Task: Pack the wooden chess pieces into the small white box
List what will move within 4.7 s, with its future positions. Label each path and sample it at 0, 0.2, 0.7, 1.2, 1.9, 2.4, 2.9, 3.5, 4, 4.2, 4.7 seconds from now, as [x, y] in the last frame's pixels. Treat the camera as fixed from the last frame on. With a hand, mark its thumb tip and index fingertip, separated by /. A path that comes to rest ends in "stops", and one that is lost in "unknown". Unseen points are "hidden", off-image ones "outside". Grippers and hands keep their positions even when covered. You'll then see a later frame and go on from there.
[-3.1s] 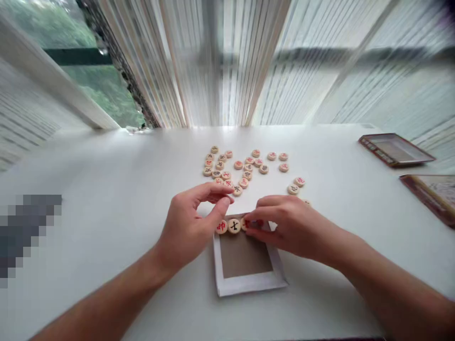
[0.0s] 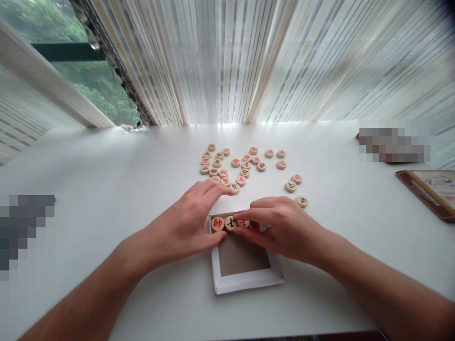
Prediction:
wooden chess piece with red 士 character: [223, 173] [223, 173] [223, 173] [223, 173] [223, 174] [237, 188] [241, 207] stops
left hand: [221, 227]/[236, 200] [226, 231]/[239, 201] [227, 215]/[227, 183] [203, 181]/[208, 185] [204, 184]/[211, 186] [228, 193]/[230, 190] [242, 210]/[245, 207] [244, 208]/[244, 200] [245, 210]/[245, 206] [245, 207]/[245, 209] [243, 213]/[247, 197]
right hand: [237, 226]/[240, 229] [245, 229]/[239, 225] [248, 226]/[241, 228] [244, 189]/[242, 191] [224, 173]/[226, 175] [236, 187]/[230, 189] [240, 210]/[237, 194] [236, 218]/[238, 207] [239, 213]/[241, 213] [243, 207]/[244, 213] [245, 207]/[245, 211]

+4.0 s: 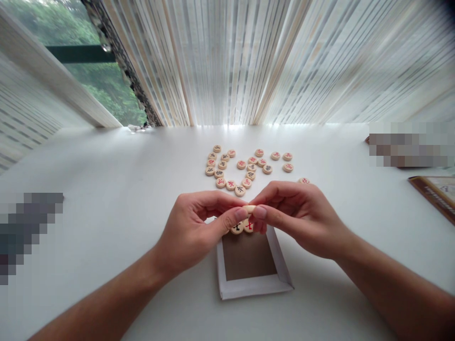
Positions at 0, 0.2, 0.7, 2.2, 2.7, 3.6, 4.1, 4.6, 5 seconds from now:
wooden chess piece with red 士 character: [250, 209] [250, 211] [251, 211] [258, 210] [253, 210] [260, 214] [256, 214] [260, 215] [253, 209]
left hand: [254, 214]/[254, 209] [255, 210]/[254, 212] [253, 217]/[256, 201] [247, 220]/[266, 203] [254, 221]/[258, 200] [250, 225]/[269, 205] [252, 224]/[264, 205] [247, 221]/[268, 204] [245, 218]/[258, 201]
right hand: [249, 217]/[250, 217] [254, 212]/[254, 217] [256, 211]/[255, 215] [242, 228]/[254, 217] [251, 212]/[255, 219] [248, 228]/[260, 226] [252, 216]/[255, 225] [248, 243]/[259, 224] [245, 227]/[243, 216]

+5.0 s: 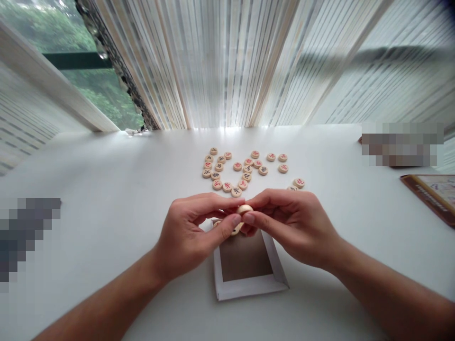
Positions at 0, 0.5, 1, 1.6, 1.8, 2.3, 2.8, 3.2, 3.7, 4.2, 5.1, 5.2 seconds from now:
left hand: [239, 219]/[251, 203] [235, 216]/[246, 209] [239, 218]/[248, 199] [240, 211]/[242, 194] [241, 212]/[244, 196] [244, 222]/[245, 196] [251, 230]/[254, 216] [250, 229]/[251, 207] [247, 227]/[253, 212] [246, 231]/[253, 208] stops
right hand: [238, 228]/[236, 218] [242, 215]/[233, 207] [245, 207]/[235, 197] [243, 223]/[238, 190] [243, 219]/[233, 196] [242, 213]/[244, 229] [235, 227]/[249, 228] [245, 211]/[244, 221] [235, 239]/[249, 227] [238, 230]/[245, 227] [247, 214]/[248, 224] [245, 219]/[245, 220]

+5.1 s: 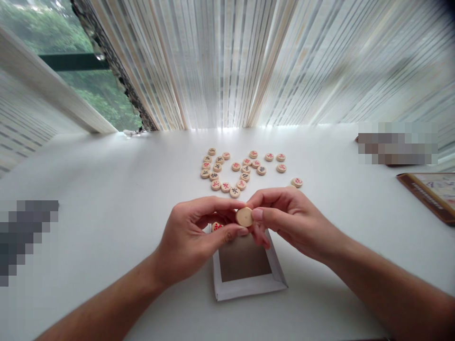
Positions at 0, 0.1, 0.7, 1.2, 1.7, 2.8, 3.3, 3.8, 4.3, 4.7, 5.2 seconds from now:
wooden chess piece with red 士 character: [245, 217] [244, 215] [241, 209] [242, 213] [241, 213] [242, 205] [251, 205] [248, 226] stops
left hand: [247, 231]/[249, 209] [247, 230]/[249, 207] [241, 219]/[240, 208] [237, 216]/[240, 211] [242, 212]/[237, 204] [227, 200]/[228, 197] [224, 197]/[226, 195] [226, 198]/[227, 196] [227, 199]/[227, 197] [225, 197]/[225, 195] [216, 188]/[217, 187]
right hand: [245, 214]/[246, 224] [243, 219]/[243, 220] [240, 215]/[240, 213] [235, 236]/[237, 212] [239, 225]/[236, 210] [245, 212]/[244, 209] [253, 211]/[252, 208] [253, 231]/[250, 228] [251, 230]/[246, 226] [253, 225]/[251, 217] [263, 198]/[261, 198]

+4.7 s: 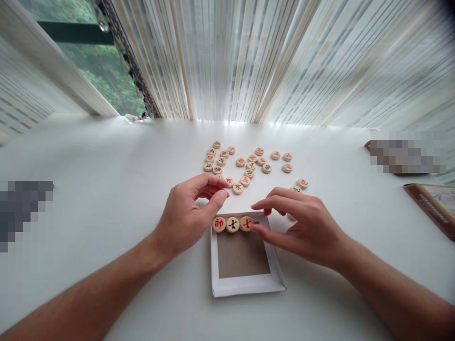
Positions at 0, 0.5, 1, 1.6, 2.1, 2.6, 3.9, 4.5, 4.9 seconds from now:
wooden chess piece with black 象 character: [218, 171] [218, 171] [218, 171] [218, 171] [218, 171] [218, 171] [216, 170] [223, 166] [253, 191]
left hand: [228, 192]/[229, 189] [220, 182]/[221, 181] [217, 179]/[217, 178] [217, 178]/[217, 178] [214, 177]/[215, 177] [211, 176]/[212, 174] [202, 173]/[205, 166] [205, 173]/[207, 166] [228, 188]/[229, 186]
right hand: [255, 222]/[254, 214] [268, 196]/[265, 196] [270, 193]/[267, 199] [269, 193]/[266, 200] [269, 193]/[267, 201] [268, 195]/[267, 203] [219, 170]/[226, 176] [222, 170]/[229, 173] [245, 199]/[246, 185]

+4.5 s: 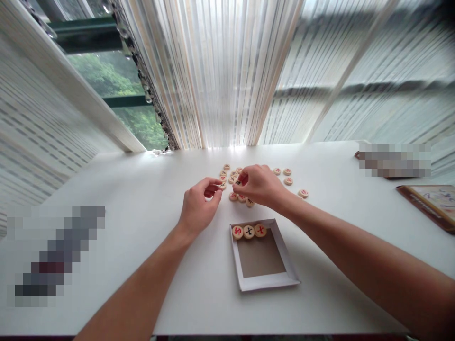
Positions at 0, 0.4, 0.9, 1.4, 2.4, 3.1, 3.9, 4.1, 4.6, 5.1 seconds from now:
wooden chess piece with black 象 character: [237, 184] [265, 200] [265, 210] [264, 211] [264, 208] [266, 207] [267, 206] [268, 208] stops
left hand: [223, 190]/[224, 185] [244, 200]/[244, 199] [260, 213]/[261, 218] [260, 215]/[260, 220] [260, 214]/[262, 210] [262, 218]/[262, 203] [263, 217]/[262, 204] [265, 221]/[262, 206] [266, 226]/[264, 214] [268, 225]/[265, 207]
right hand: [236, 187]/[241, 189] [258, 208]/[258, 197] [263, 223]/[254, 207] [263, 224]/[257, 206] [262, 223]/[262, 208] [264, 222]/[258, 199] [265, 224]/[257, 200] [266, 226]/[257, 201] [267, 226]/[264, 212] [265, 219]/[258, 203]

